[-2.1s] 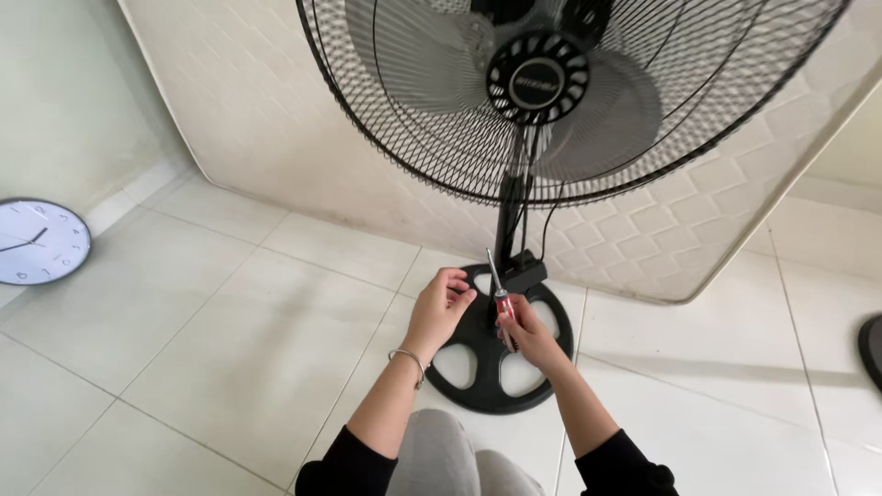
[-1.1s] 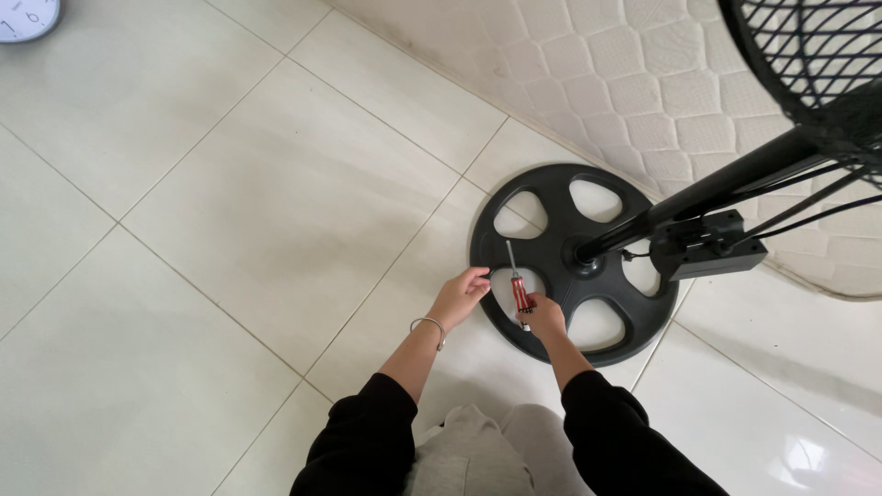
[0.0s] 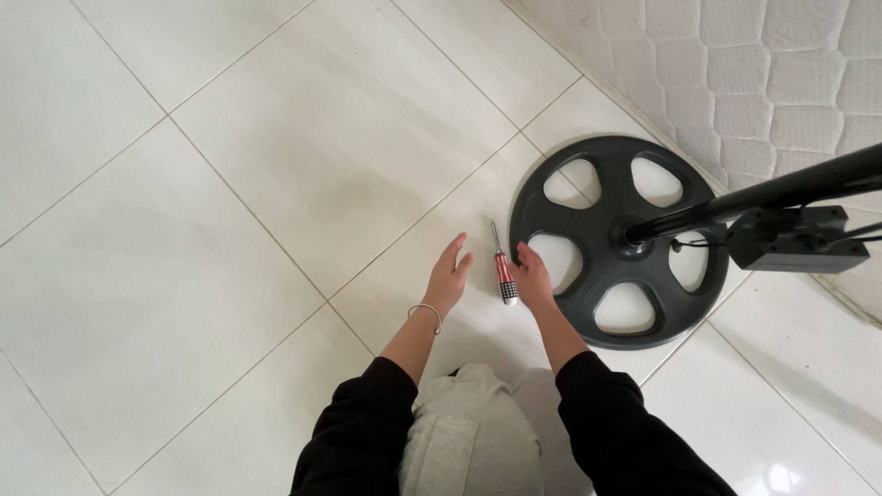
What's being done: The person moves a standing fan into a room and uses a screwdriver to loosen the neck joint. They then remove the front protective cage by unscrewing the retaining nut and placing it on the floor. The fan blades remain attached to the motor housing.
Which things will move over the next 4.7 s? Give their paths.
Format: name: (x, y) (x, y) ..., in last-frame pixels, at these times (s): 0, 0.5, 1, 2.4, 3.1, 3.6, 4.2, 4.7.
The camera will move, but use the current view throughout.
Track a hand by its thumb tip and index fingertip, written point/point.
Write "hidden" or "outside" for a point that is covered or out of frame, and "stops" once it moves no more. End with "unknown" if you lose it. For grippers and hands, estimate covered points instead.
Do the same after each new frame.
left hand: (471, 256)/(463, 236) (485, 167)/(476, 124) unknown
right hand: (508, 265)/(522, 245) (577, 206)/(588, 172) unknown

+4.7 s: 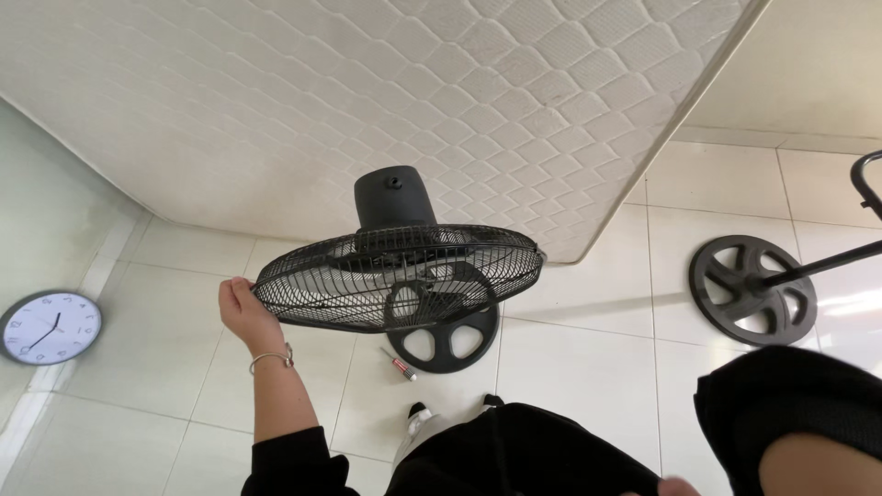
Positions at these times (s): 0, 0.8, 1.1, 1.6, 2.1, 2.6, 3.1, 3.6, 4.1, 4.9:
black standing fan with wire cage: (398, 277) (409, 268) (390, 268) (393, 266) (391, 261) (393, 257) (399, 260) (403, 255) stops
left hand: (232, 277)/(251, 288) (277, 241)/(279, 242) (524, 257)/(507, 225) (516, 247)/(490, 235) (513, 249)/(488, 235) (512, 262)/(486, 243) (524, 239)/(502, 234) (515, 221)/(496, 226) (514, 217)/(498, 225) (517, 213)/(500, 222)
right hand: (565, 276)/(573, 266) (535, 212)/(533, 240) (543, 206)/(533, 235) (519, 225)/(525, 237) (516, 233)/(524, 246) (514, 252)/(528, 254) (544, 272)/(542, 256) (551, 271)/(551, 254) (548, 267)/(542, 252) (553, 266)/(559, 247)

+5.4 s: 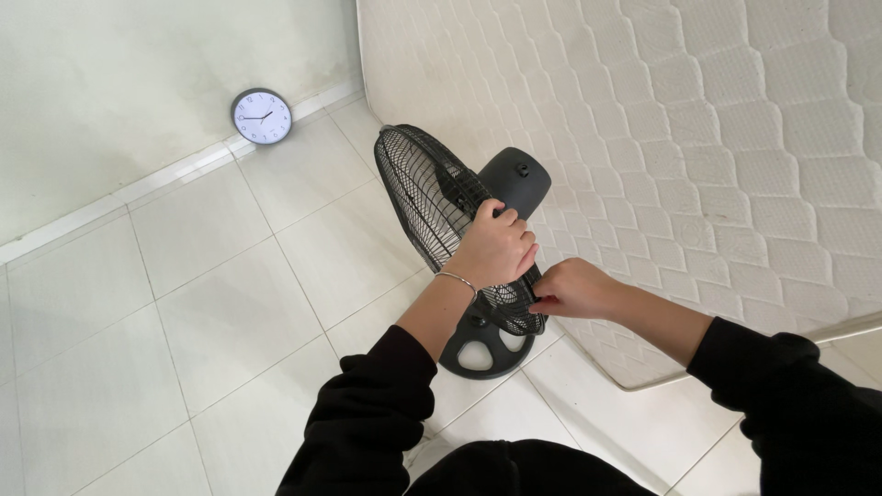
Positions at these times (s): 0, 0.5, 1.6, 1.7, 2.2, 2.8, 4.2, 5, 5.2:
left hand: (536, 247)/(521, 245) (535, 249)/(520, 247) (534, 244)/(521, 242) (533, 244)/(520, 242) (534, 247)/(521, 246) (536, 247)/(521, 248) (524, 255)/(517, 248) stops
right hand: (538, 313)/(559, 305) (536, 314)/(551, 306) (546, 311)/(554, 302) (559, 298)/(555, 295) (616, 290)/(616, 293) (591, 327)/(595, 320) (538, 319)/(540, 302) (522, 319)/(549, 311) (521, 319)/(545, 311)

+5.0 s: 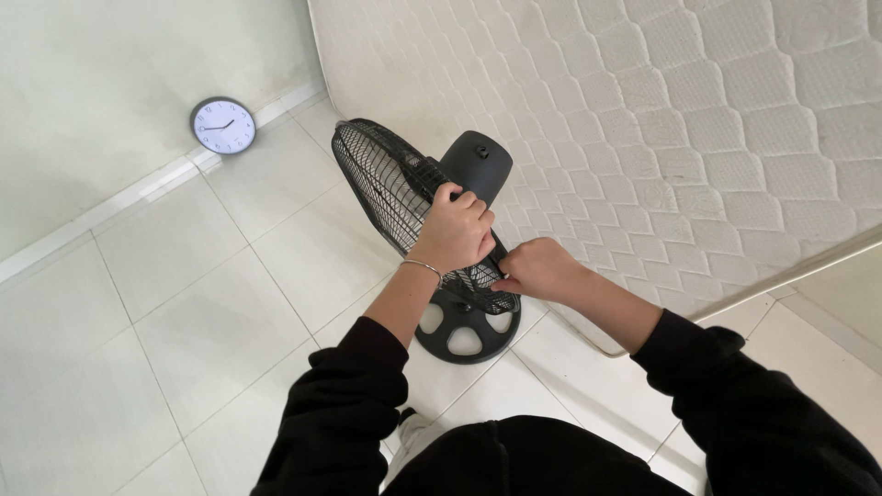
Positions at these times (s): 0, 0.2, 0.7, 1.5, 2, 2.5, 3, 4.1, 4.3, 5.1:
black standing fan with wire cage: (426, 215) (428, 208) (426, 208) (418, 209) (392, 203) (387, 202) (381, 205) (349, 195) stops
left hand: (489, 229)/(481, 224) (487, 232)/(481, 225) (487, 234)/(480, 228) (513, 221)/(514, 205) (315, 142)/(319, 137) (335, 174)/(338, 165) (334, 180)/(334, 173) (318, 191)/(319, 189) (318, 188)/(318, 188) (332, 174)/(323, 189)
right hand: (498, 292)/(523, 282) (497, 292)/(519, 283) (500, 290)/(522, 284) (547, 244)/(550, 212) (448, 222)/(468, 177) (390, 166)/(407, 153) (396, 175)/(406, 164) (303, 146)/(325, 158) (307, 147)/(326, 166) (306, 145)/(327, 149)

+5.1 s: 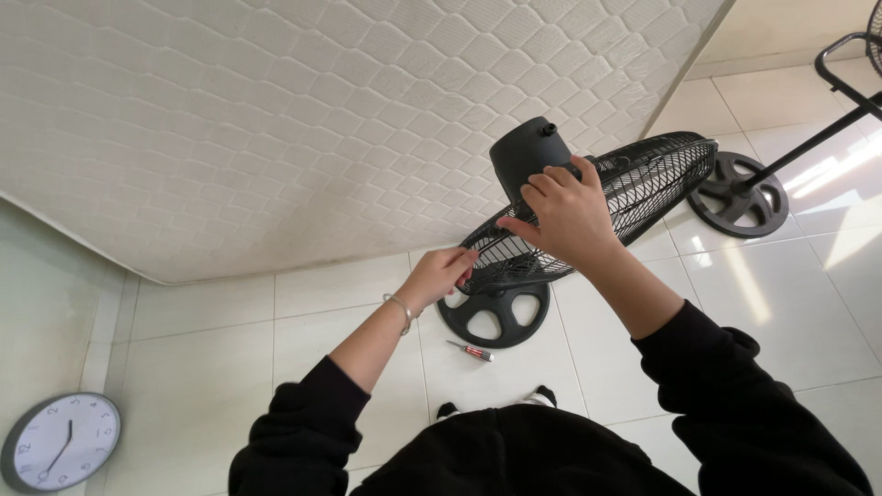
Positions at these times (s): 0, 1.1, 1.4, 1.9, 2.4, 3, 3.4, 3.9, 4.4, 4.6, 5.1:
black standing fan with wire cage: (586, 211) (585, 207) (592, 210) (599, 197) (602, 197) (608, 195) (605, 192) (598, 193) (594, 204) (584, 203) (586, 194)
left hand: (473, 250)/(467, 276) (473, 254)/(453, 271) (472, 251)/(461, 262) (534, 270)/(488, 257) (543, 270)/(504, 259) (539, 263)/(497, 246) (533, 265)/(491, 251) (529, 268)/(487, 255) (459, 290)/(444, 270) (457, 292)/(449, 274) (458, 290)/(457, 274)
right hand: (501, 222)/(530, 200) (735, 171)/(753, 152) (717, 182)/(721, 167) (708, 177)/(718, 144) (711, 165)/(708, 156) (722, 173)/(724, 160) (714, 172)/(723, 159) (704, 169)/(711, 159) (738, 152)/(778, 106) (633, 155)/(642, 117) (548, 166)/(563, 165)

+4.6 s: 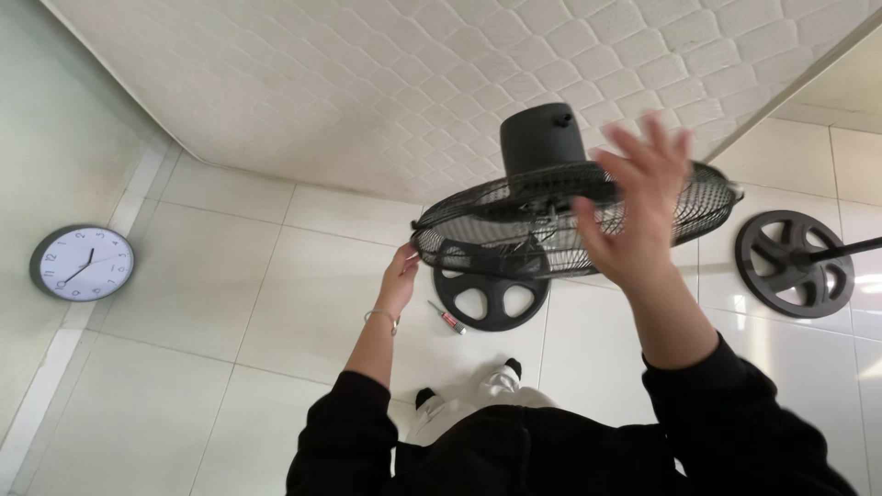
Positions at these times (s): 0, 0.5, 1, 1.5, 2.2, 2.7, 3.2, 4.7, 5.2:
black standing fan with wire cage: (572, 218) (560, 213) (562, 218) (552, 222) (546, 228) (540, 227) (542, 219) (556, 236) (565, 226)
left hand: (415, 262)/(415, 241) (423, 259)/(428, 243) (436, 253)/(442, 247) (435, 274)/(435, 268) (435, 276)/(434, 266) (435, 275)/(430, 274) (429, 274)/(426, 274) (423, 253)/(421, 245) (417, 255)/(416, 254)
right hand: (585, 194)/(601, 157) (495, 174)/(513, 178) (521, 178)/(527, 185) (519, 192)/(524, 195) (410, 275)/(417, 227) (411, 265)/(421, 234) (417, 266)/(432, 240) (610, 228)/(618, 206) (675, 238)/(722, 215)

